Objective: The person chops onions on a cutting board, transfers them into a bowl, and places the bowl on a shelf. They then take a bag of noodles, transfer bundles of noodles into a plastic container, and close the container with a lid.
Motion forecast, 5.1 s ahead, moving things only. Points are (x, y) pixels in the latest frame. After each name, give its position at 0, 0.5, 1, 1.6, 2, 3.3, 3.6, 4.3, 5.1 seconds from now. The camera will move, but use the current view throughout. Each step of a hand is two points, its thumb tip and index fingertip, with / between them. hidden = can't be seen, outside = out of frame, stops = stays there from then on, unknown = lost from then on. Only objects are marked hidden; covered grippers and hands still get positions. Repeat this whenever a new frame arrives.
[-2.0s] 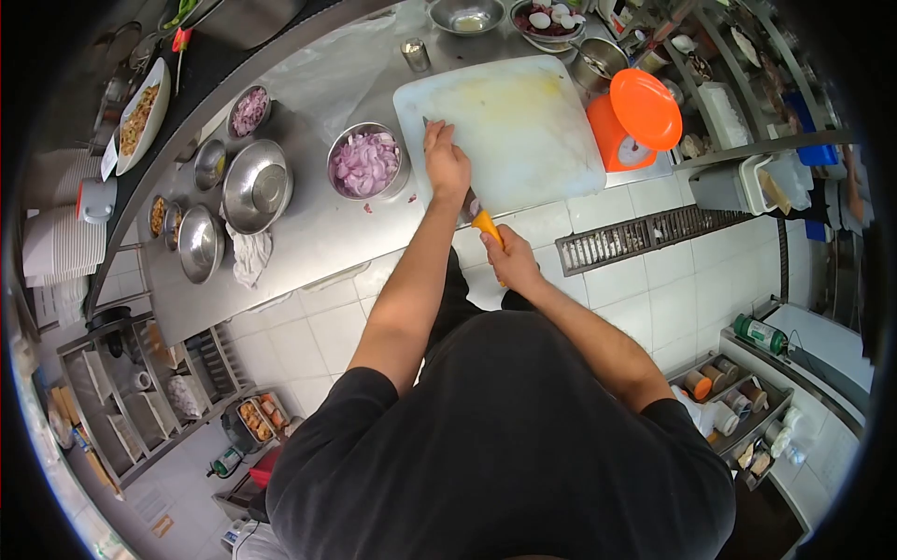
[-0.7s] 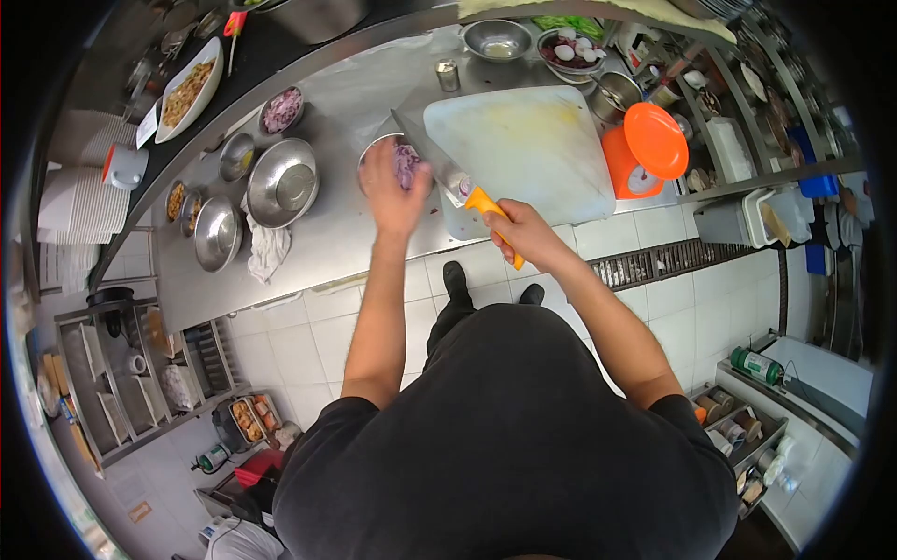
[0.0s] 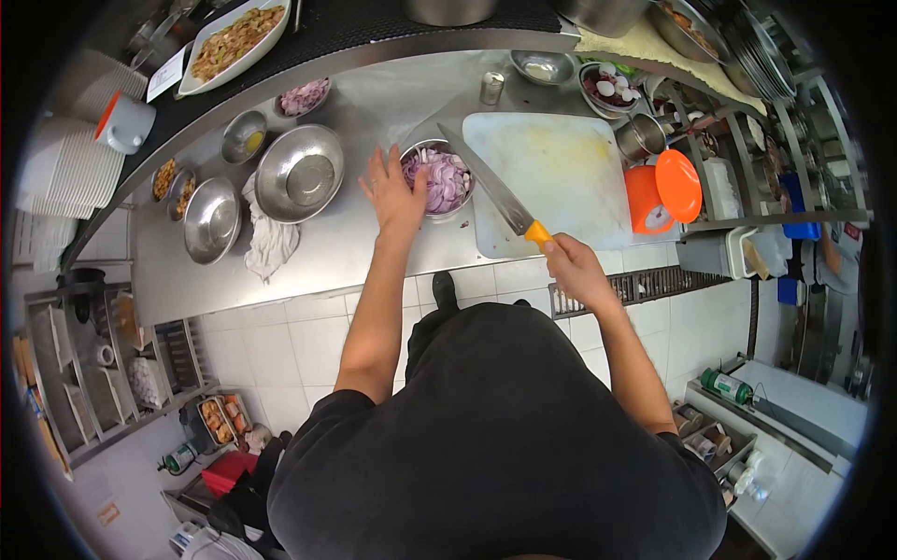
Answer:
orange-handled knife: (505, 200) (487, 186) (549, 174) (543, 180) stops
steel canister of sliced onions: (439, 181) (439, 181) (439, 181) (439, 181) (439, 181) (439, 181) (439, 181) (439, 181) (413, 191)
steel bowl of chopped onions: (303, 97) (303, 97) (303, 97) (303, 97) (303, 97) (311, 88) (396, 108) (441, 175) (402, 164)
left hand: (424, 169)/(390, 147) (471, 186)/(427, 141) (457, 174)/(431, 147) (415, 214)/(379, 191) (307, 352)/(287, 349) (305, 396)/(309, 396) (343, 387)/(347, 389) (308, 361)/(312, 362) (254, 336)/(265, 333)
right hand: (544, 245)/(546, 257) (518, 230)/(530, 207) (581, 218)/(588, 199) (482, 182)/(480, 163) (380, 151)/(386, 136) (336, 72)/(336, 74) (444, 125)/(442, 128) (485, 197)/(473, 200) (435, 191)/(436, 192)

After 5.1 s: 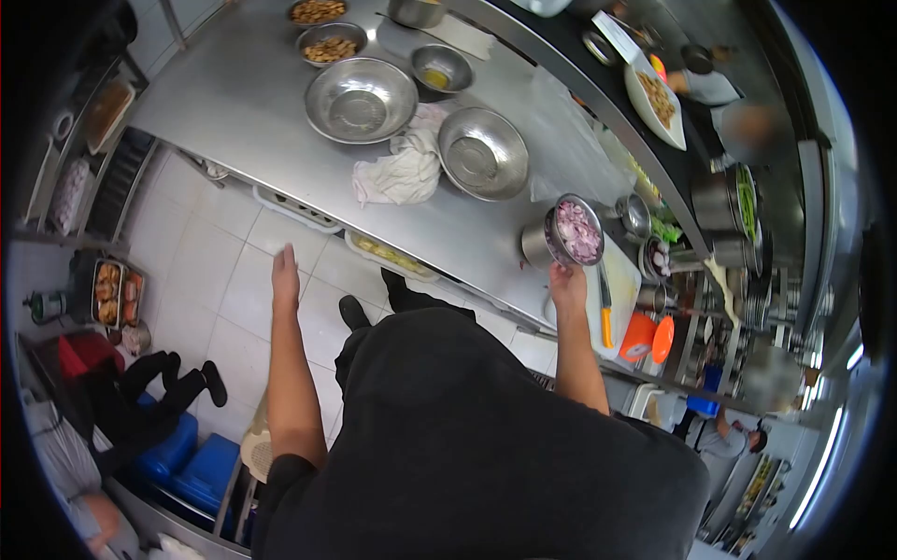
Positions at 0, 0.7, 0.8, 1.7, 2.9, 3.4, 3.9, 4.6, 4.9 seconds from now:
steel canister of sliced onions: (542, 242) (519, 81) (500, 60) (462, 33) hidden hidden hidden hidden hidden
steel bowl of chopped onions: (576, 230) (537, 67) (515, 48) (474, 21) hidden hidden hidden hidden hidden
left hand: (288, 245)/(289, 248) (284, 167)/(286, 198) (284, 167)/(285, 199) (284, 166)/(277, 201) (304, 321)/(310, 332) (304, 311)/(307, 315) (317, 309)/(315, 313) (350, 309)/(342, 307) (356, 312)/(346, 311)
right hand: (569, 259)/(571, 260) (551, 84)/(551, 81) (529, 63)/(529, 59) (482, 42)/(481, 44) (518, 225)/(520, 229) (508, 186)/(494, 197) (589, 278)/(582, 278) (656, 264)/(648, 263) (651, 260)/(646, 259)

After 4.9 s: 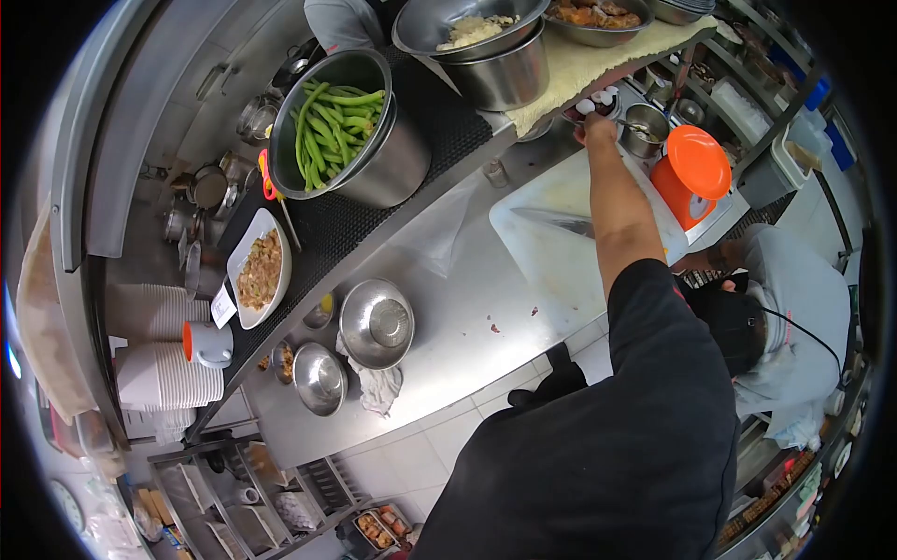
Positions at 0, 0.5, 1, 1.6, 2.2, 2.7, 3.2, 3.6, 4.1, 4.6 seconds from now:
steel bowl for eggshells and peels: (594, 105) (587, 107) (559, 169) stops
metal fork: (638, 130) (638, 130) (638, 130) (638, 130) (638, 130) (638, 130) (624, 127) (613, 124) (597, 120) (596, 124)
left hand: (454, 457)/(456, 456) (453, 451)/(455, 450) (445, 446)/(447, 444) (445, 446)/(448, 446) (443, 442)/(446, 442) (440, 440)/(444, 440) (441, 443)/(444, 443) (441, 444)/(445, 445) (445, 443)/(449, 444) (449, 438)/(453, 439)
right hand: (587, 114)/(586, 117) (584, 110)/(577, 117) (578, 185)/(579, 194) (585, 112)/(594, 109) (579, 108)/(585, 101) (552, 157)/(559, 144) (618, 115)/(629, 114) (625, 121)/(631, 123) (605, 132)/(600, 123) (611, 153)/(609, 144)

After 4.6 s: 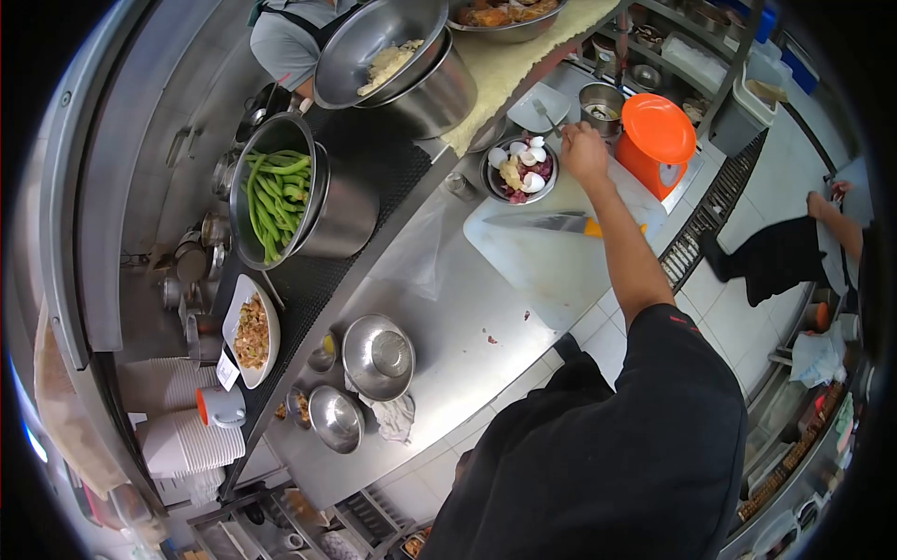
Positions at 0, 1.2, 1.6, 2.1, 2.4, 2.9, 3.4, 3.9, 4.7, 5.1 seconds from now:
steel bowl for eggshells and peels: (520, 168) (665, 265) (769, 252) (794, 183) (794, 151) (776, 109) (758, 88) (768, 80) (764, 84) (758, 82)
pale ginger scrap: (510, 174) (635, 259) (739, 247) (771, 180) (775, 149) (761, 106) (747, 86) hidden hidden hidden
metal fork: (547, 116) (589, 136) hidden hidden hidden hidden hidden hidden hidden hidden
piece of brown paper: (765, 92) (765, 92) (765, 92) (765, 92) (765, 92) (765, 92) (765, 92) (765, 92) (777, 71) (786, 76)
left hand: (471, 452)/(476, 452) (611, 314)/(602, 290) (739, 261)/(734, 255) (764, 183)/(762, 185) (777, 147)/(774, 151) (767, 104)/(764, 110) (750, 82)/(747, 88) (760, 75)/(758, 78) (756, 80)/(754, 84) (754, 82)/(750, 84)
right hand: (568, 141)/(565, 132) (686, 265)/(684, 267) (773, 265)/(769, 268) (800, 203)/(794, 205) (823, 193)/(818, 198) (839, 190)/(838, 196) (840, 167)/(841, 172) (802, 98)/(798, 89) (794, 72)/(791, 72) (797, 69)/(798, 74)

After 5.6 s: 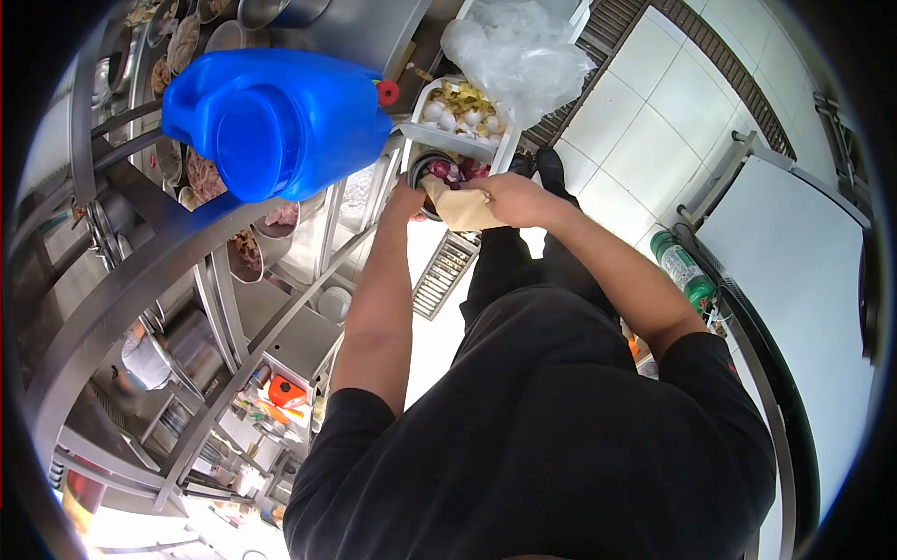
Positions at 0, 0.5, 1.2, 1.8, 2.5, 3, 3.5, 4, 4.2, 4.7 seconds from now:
steel bowl for eggshells and peels: (432, 182) (431, 182) (423, 180) (430, 180) (437, 185) (430, 187) (427, 201) (423, 209) (419, 214) (414, 244)
piece of brown paper: (462, 206) (450, 192) (446, 172) (441, 181) (437, 171) (434, 181) (438, 178) (433, 171) (435, 177) (442, 167)
left hand: (424, 189)/(409, 175) (428, 185)/(402, 180) (414, 187)/(395, 182) (425, 189)/(404, 179) (430, 191)/(426, 191) (424, 192)/(420, 193) (411, 202)/(415, 206) (404, 213)/(407, 217) (402, 220)/(404, 224) (400, 258)/(399, 250)
right hand: (483, 202)/(467, 191) (474, 213)/(463, 206) (471, 178)/(470, 167) (453, 185)/(447, 167) (450, 179)/(446, 162) (446, 198)/(448, 180) (456, 192)/(451, 177) (454, 183)/(448, 170) (456, 183)/(452, 176) (446, 155)/(452, 147)

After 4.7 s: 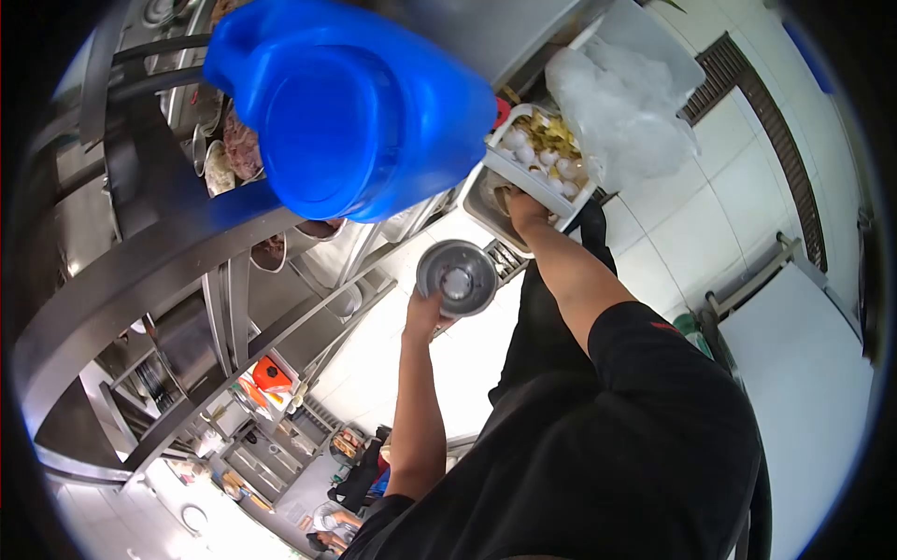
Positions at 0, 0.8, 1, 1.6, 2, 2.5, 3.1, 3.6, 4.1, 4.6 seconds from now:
steel bowl for eggshells and peels: (457, 279) (452, 373) (462, 418) (455, 448) (441, 446) (371, 445) (299, 434) (264, 428) (251, 421) (258, 408)
shallow steel bowl: hidden hidden hidden (222, 338) (222, 338) (222, 338) (222, 338) (228, 347) (266, 403) (266, 410)
left hand: (439, 290)/(438, 279) (458, 383)/(461, 376) (471, 423)/(472, 415) (466, 449)/(469, 445) (451, 450)/(454, 446) (381, 447)/(383, 444) (310, 436)/(311, 434) (271, 431)/(273, 426) (254, 424)/(256, 420) (263, 413)/(264, 407)
right hand: (513, 189)/(520, 182) (573, 263)/(576, 252) (551, 290)/(557, 275) (390, 416)/(388, 406) (344, 436)/(344, 429) (279, 442)/(281, 440) (228, 346)/(234, 342) (230, 347)/(232, 344) (266, 400)/(270, 397) (261, 408)/(265, 407)

